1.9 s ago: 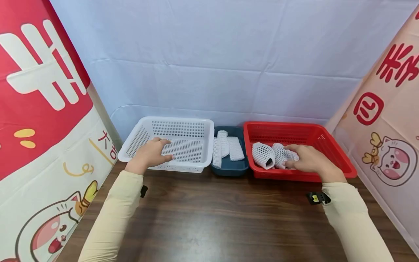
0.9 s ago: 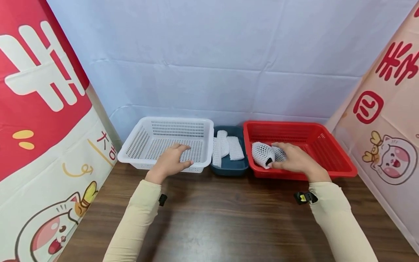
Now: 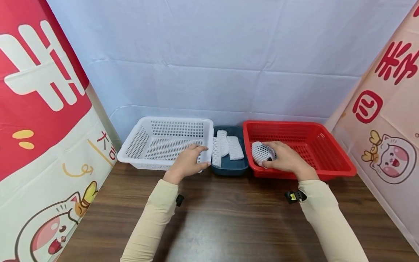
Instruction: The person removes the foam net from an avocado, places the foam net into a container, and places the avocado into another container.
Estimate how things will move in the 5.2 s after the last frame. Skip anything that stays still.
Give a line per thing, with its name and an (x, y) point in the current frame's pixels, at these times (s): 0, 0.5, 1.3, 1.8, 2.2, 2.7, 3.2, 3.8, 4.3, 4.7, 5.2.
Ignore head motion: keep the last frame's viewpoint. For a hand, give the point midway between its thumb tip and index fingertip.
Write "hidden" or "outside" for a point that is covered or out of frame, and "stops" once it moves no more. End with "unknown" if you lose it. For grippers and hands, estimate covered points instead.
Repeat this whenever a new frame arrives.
dark green avocado: (263, 154) (263, 154) (263, 154) (263, 154) (260, 153) (261, 153) (262, 147) (259, 148) (257, 152) (256, 154) (254, 160)
white foam net sleeve: (262, 153) (262, 153) (262, 153) (262, 153) (260, 152) (260, 152) (261, 146) (258, 147) (257, 152) (256, 154) (254, 160)
left hand: (214, 155) (223, 158) (241, 164) (242, 167) (242, 167) (240, 167) (235, 158) (231, 157) (229, 162) (229, 163) (226, 170)
right hand: (267, 154) (264, 154) (262, 156) (260, 156) (259, 156) (259, 155) (261, 148) (260, 150) (261, 151) (262, 152) (260, 156)

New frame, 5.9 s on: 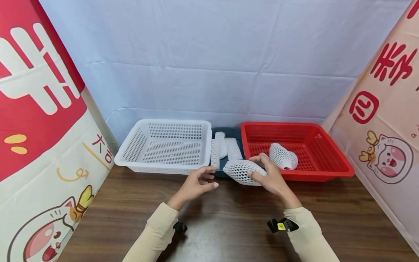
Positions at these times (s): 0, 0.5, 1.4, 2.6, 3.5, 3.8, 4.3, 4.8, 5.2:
dark green avocado: (243, 172) (239, 177) (232, 184) (227, 188) (226, 193) stops
white foam net sleeve: (243, 172) (239, 177) (233, 184) (227, 188) (226, 193) stops
left hand: (222, 176) (221, 178) (224, 182) (224, 185) (223, 190) stops
right hand: (254, 166) (252, 170) (244, 177) (239, 181) (238, 187) (238, 186) (250, 186) (250, 193) (247, 192)

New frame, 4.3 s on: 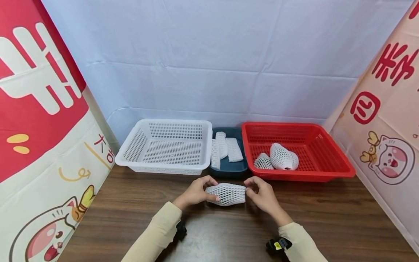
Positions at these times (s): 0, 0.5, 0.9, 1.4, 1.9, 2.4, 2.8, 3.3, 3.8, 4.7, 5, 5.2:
right hand: (251, 186) (250, 193) (248, 193) (246, 198) (244, 198) (243, 197) (243, 197) (244, 197) (243, 195) (247, 194) stops

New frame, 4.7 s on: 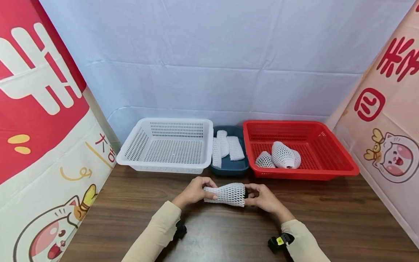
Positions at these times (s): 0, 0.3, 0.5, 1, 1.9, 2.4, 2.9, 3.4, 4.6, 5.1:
dark green avocado: (233, 194) (234, 193) (234, 193) (235, 194) (236, 195) (238, 195) (238, 195) (238, 195) (242, 194) (245, 193)
white foam net sleeve: (225, 194) (226, 193) (226, 193) (228, 194) (227, 195) (223, 195) (223, 195) (227, 195) (215, 193) (207, 193)
left hand: (221, 193) (223, 191) (226, 188) (234, 193) (234, 193) (229, 194) (230, 192) (237, 195) (226, 191) (215, 188)

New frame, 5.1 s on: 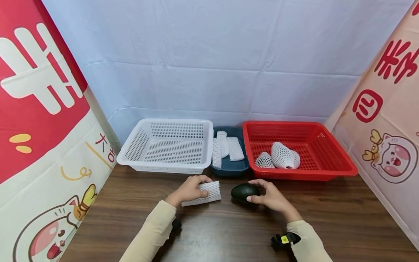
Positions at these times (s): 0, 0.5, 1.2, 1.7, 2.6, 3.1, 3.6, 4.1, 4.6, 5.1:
dark green avocado: (245, 193) (246, 193) (252, 192) (259, 191) (268, 188) (273, 188) stops
white foam net sleeve: (207, 193) (207, 193) (213, 186) (222, 178) (225, 159) (228, 157) stops
left hand: (215, 188) (216, 188) (218, 179) (224, 169) (226, 158) (229, 156) (232, 152) (234, 152) (235, 157) (238, 160)
right hand: (253, 190) (253, 190) (260, 190) (267, 188) (277, 185) (282, 185) stops

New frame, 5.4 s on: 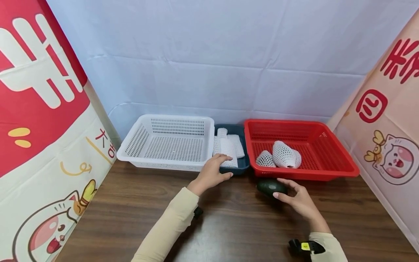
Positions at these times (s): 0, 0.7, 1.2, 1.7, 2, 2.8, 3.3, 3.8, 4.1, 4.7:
dark green avocado: (272, 188) (261, 189) (255, 188) (250, 185) (246, 185) (237, 183) (232, 184) (232, 185) (232, 185) (227, 185)
left hand: (237, 166) (233, 172) (232, 175) (234, 180) (234, 179) (236, 178) (235, 179) (235, 180) (235, 180) (231, 181)
right hand: (280, 186) (269, 187) (264, 185) (259, 183) (255, 182) (245, 182) (242, 182) (241, 183) stops

